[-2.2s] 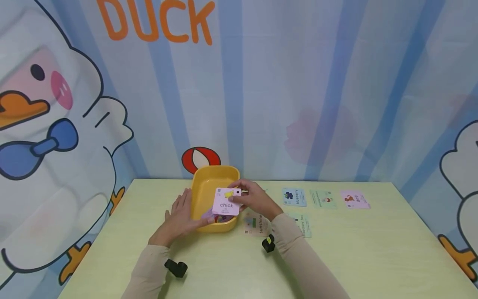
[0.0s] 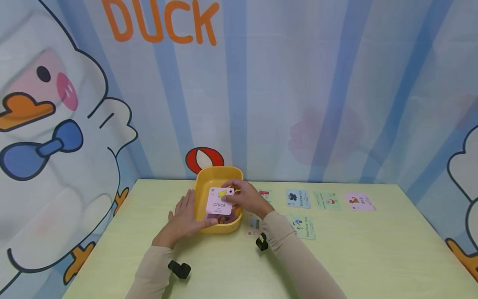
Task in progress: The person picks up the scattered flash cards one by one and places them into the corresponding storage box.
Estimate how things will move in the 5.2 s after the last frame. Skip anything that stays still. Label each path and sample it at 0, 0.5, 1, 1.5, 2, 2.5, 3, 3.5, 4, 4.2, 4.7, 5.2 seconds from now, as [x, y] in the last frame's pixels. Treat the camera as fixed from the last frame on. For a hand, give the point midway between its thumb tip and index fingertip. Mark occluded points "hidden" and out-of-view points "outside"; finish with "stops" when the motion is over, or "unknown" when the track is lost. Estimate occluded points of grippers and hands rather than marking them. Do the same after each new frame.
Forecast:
pink chick flash card: [220, 201] [219, 202] [219, 202] [218, 203] [218, 204] [220, 211] stops
right hand: [223, 190] [223, 191] [223, 191] [222, 192] [222, 192] [227, 191] [236, 191] [245, 193] [250, 194] [253, 194] [260, 196] [266, 196]

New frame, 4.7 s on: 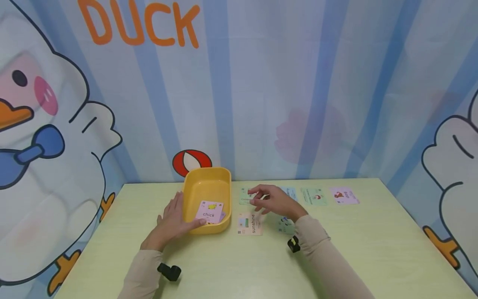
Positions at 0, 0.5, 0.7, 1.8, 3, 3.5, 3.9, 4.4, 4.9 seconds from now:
right hand: [248, 194] [254, 195] [258, 196] [274, 204] [282, 206] [282, 210] stops

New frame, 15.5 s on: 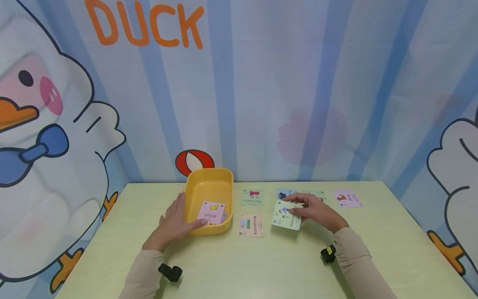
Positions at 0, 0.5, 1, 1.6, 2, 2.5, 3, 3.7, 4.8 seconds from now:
green Teachers' Day flash card: [287, 215] [285, 215] [284, 214] [281, 213] [279, 213] [276, 212] [272, 211] [266, 210] [255, 209]
right hand: [282, 201] [281, 200] [279, 200] [276, 200] [274, 199] [271, 198] [267, 197] [262, 197] [252, 195]

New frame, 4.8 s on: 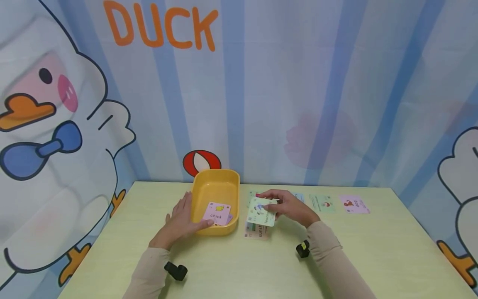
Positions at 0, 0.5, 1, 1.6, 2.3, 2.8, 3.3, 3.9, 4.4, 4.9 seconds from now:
green Teachers' Day flash card: [261, 211] [257, 210] [252, 210] [248, 208] [242, 207] [238, 206] [235, 205] [230, 203] [227, 201] [224, 202]
right hand: [258, 197] [254, 196] [250, 196] [246, 195] [239, 194] [236, 193] [233, 193] [229, 192] [225, 190] [223, 190]

